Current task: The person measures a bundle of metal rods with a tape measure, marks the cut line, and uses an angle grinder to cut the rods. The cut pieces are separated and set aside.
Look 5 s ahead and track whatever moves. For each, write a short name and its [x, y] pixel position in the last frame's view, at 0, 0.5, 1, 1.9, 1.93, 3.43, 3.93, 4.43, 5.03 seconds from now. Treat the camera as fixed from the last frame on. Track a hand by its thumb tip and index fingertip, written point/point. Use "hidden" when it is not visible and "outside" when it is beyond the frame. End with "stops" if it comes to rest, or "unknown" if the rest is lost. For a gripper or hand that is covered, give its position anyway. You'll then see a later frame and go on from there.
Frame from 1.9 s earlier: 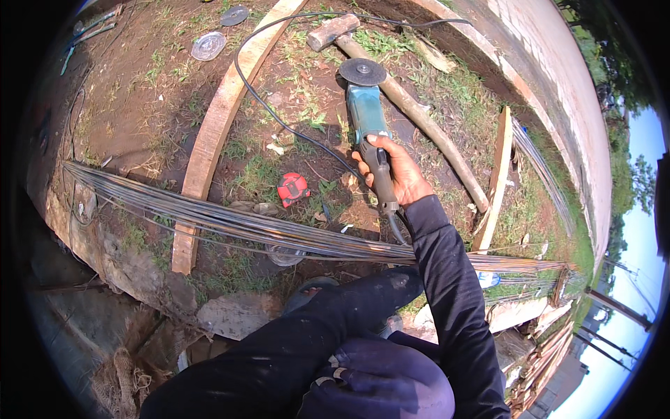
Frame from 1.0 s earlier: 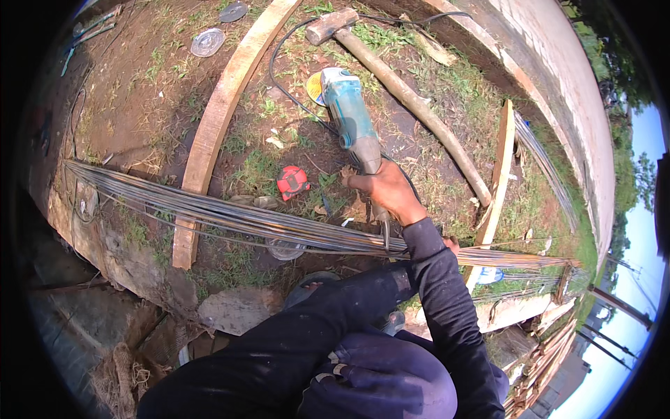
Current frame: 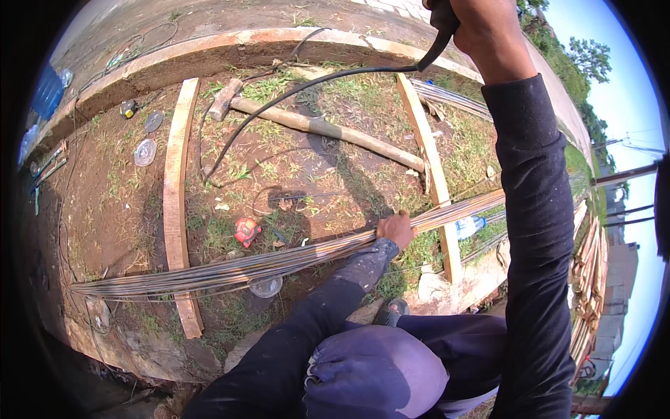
teal corded angle grinder: [444, 13] [462, 207] [437, 232] [431, 256] [431, 256] [410, 279] [407, 280] [405, 276] [404, 273]
left hand: [400, 225]/[384, 217] [397, 229]/[379, 219] [388, 231]/[378, 213] [359, 280]/[365, 252] [359, 285]/[364, 257] [417, 292]/[411, 280] [424, 285]/[421, 274] [422, 280]/[417, 269] [421, 279]/[416, 267]
right hand: outside [447, 260]/[454, 253] [421, 282]/[423, 279] [414, 299]/[415, 299] [414, 299]/[415, 298] [406, 327]/[425, 313] [403, 327]/[421, 315] [403, 324]/[421, 311] [405, 319]/[422, 307]

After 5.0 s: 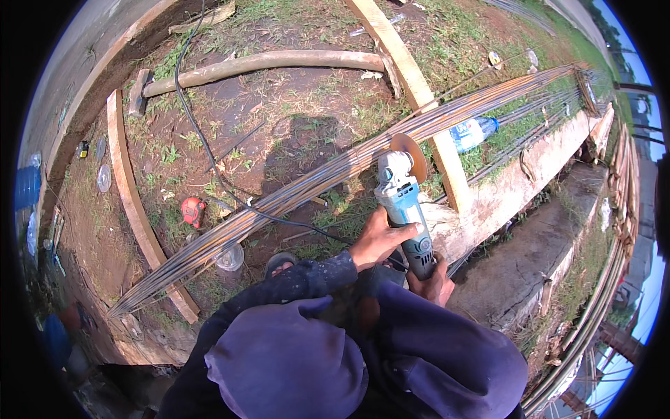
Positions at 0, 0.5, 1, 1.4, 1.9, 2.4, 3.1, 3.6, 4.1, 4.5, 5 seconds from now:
teal corded angle grinder: [406, 212] [415, 235] [425, 229] [432, 225] [434, 230] [429, 228] [423, 234] stops
red tape measure: [194, 211] [194, 211] [194, 211] [194, 211] [196, 202] [192, 204] [314, 225] [325, 254] [390, 223] [419, 207] [291, 248]
left hand: [418, 227]/[415, 208] [419, 258]/[415, 232] [265, 200]/[268, 190] [180, 194]/[175, 190] [208, 213]/[191, 190] [201, 214]/[187, 195] [318, 246]/[315, 196] [312, 247]/[318, 243] [172, 249]/[169, 243] [108, 315]/[107, 313] [132, 296]/[132, 290]
right hand: [411, 271]/[434, 254] [406, 288]/[430, 275] [425, 273]/[448, 265] [431, 272]/[451, 264] [428, 270]/[446, 262] [421, 270]/[443, 259] [343, 222]/[344, 198] [320, 257]/[331, 238] [389, 237]/[376, 225] [420, 209]/[415, 198] [302, 237]/[298, 230]

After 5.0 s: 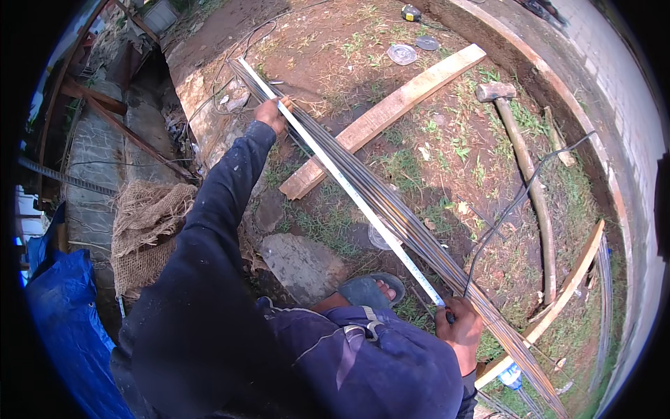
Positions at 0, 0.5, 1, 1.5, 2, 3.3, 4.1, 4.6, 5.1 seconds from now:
red tape measure: [448, 313] [433, 291] [434, 289] [442, 301] [506, 367] [509, 339] [492, 335] [403, 273] [425, 254]
left hand: [274, 99]/[281, 99] [263, 93]/[266, 90] [259, 91]/[260, 88] [246, 83]/[248, 82] [272, 86]/[266, 86] [272, 95]/[267, 90] [265, 79]/[260, 76] [293, 55]/[298, 59] [391, 310]/[397, 295]
right hand: [446, 311]/[449, 304] [426, 286]/[430, 275] [428, 286]/[431, 273] [435, 302]/[442, 286] [496, 366]/[504, 362] [507, 342]/[514, 338] [487, 343]/[508, 330] [414, 298]/[437, 287] [444, 276]/[468, 269]

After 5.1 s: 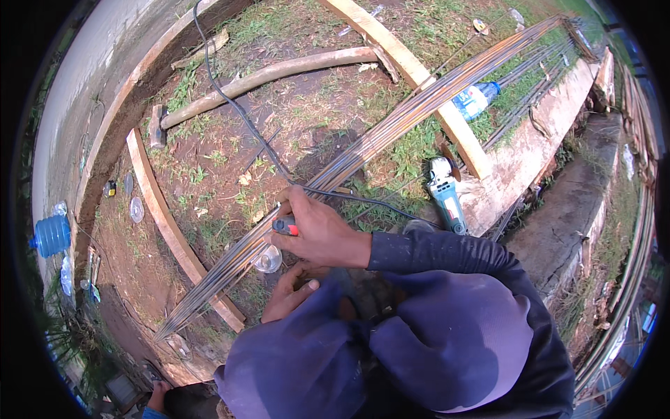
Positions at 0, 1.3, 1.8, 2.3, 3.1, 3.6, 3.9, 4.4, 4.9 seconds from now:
teal corded angle grinder: [448, 204] [440, 202] [430, 198] [426, 194] [422, 190] [422, 189] [421, 186] stops
red tape measure: [286, 226] [214, 232] stops
left hand: [320, 283]/[320, 262] [459, 224]/[458, 209] [447, 211]/[441, 195] [440, 208]/[436, 189] [438, 203]/[432, 185] [434, 197]/[434, 187] stops
right hand: [271, 244]/[278, 205] [444, 247]/[463, 225] [440, 257]/[458, 240] [443, 251]/[457, 247] [438, 247]/[453, 242] [440, 247]/[455, 242] [439, 245]/[455, 239] stops

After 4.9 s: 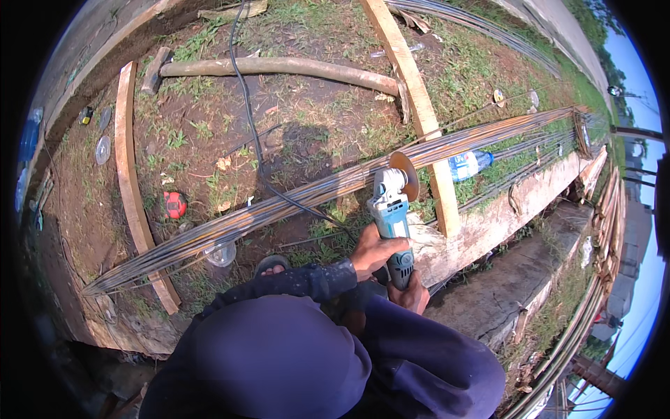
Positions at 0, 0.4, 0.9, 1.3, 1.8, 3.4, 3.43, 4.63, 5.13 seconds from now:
teal corded angle grinder: [393, 224] [393, 216] [391, 208] [392, 207] [390, 208] [392, 218] [391, 217] [391, 215] [389, 207]
left hand: [409, 242]/[407, 230] [409, 235]/[405, 228] [408, 227]/[403, 216] [369, 213]/[353, 192] [331, 183]/[321, 165] [411, 240]/[405, 231] [410, 238]/[405, 230] [409, 236]/[406, 230] [407, 228]/[402, 225]
right hand: [392, 282]/[407, 282] [393, 278]/[408, 276] [391, 272]/[407, 268] [391, 268]/[406, 266] [389, 267]/[405, 266] [388, 278]/[405, 274] [388, 277]/[405, 274] [388, 276]/[404, 273] [390, 270]/[406, 265]

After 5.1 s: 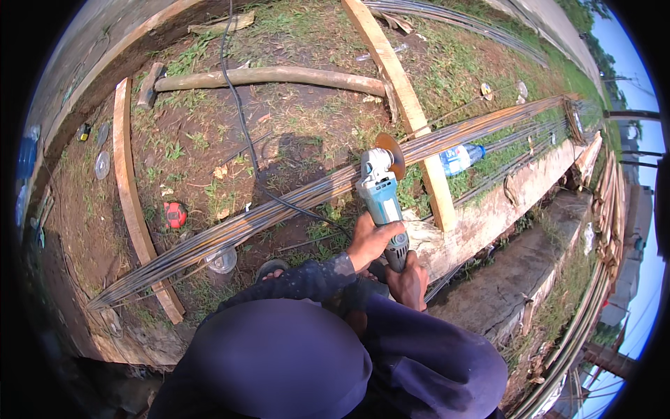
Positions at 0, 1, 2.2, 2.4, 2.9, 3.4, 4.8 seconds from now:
teal corded angle grinder: [384, 205] [396, 171] [382, 234] [385, 232] [384, 231] [385, 230] [386, 223]
left hand: [402, 224]/[398, 222] [423, 205]/[417, 191] [403, 250]/[396, 242] [405, 248]/[399, 241] [404, 244]/[401, 241] [407, 244]/[399, 240] [405, 235]/[400, 231]
right hand: [389, 267]/[405, 262] [392, 250]/[414, 228] [389, 298]/[405, 287] [394, 295]/[408, 285] [395, 295]/[410, 286] [394, 294]/[409, 284] [402, 286]/[408, 277]

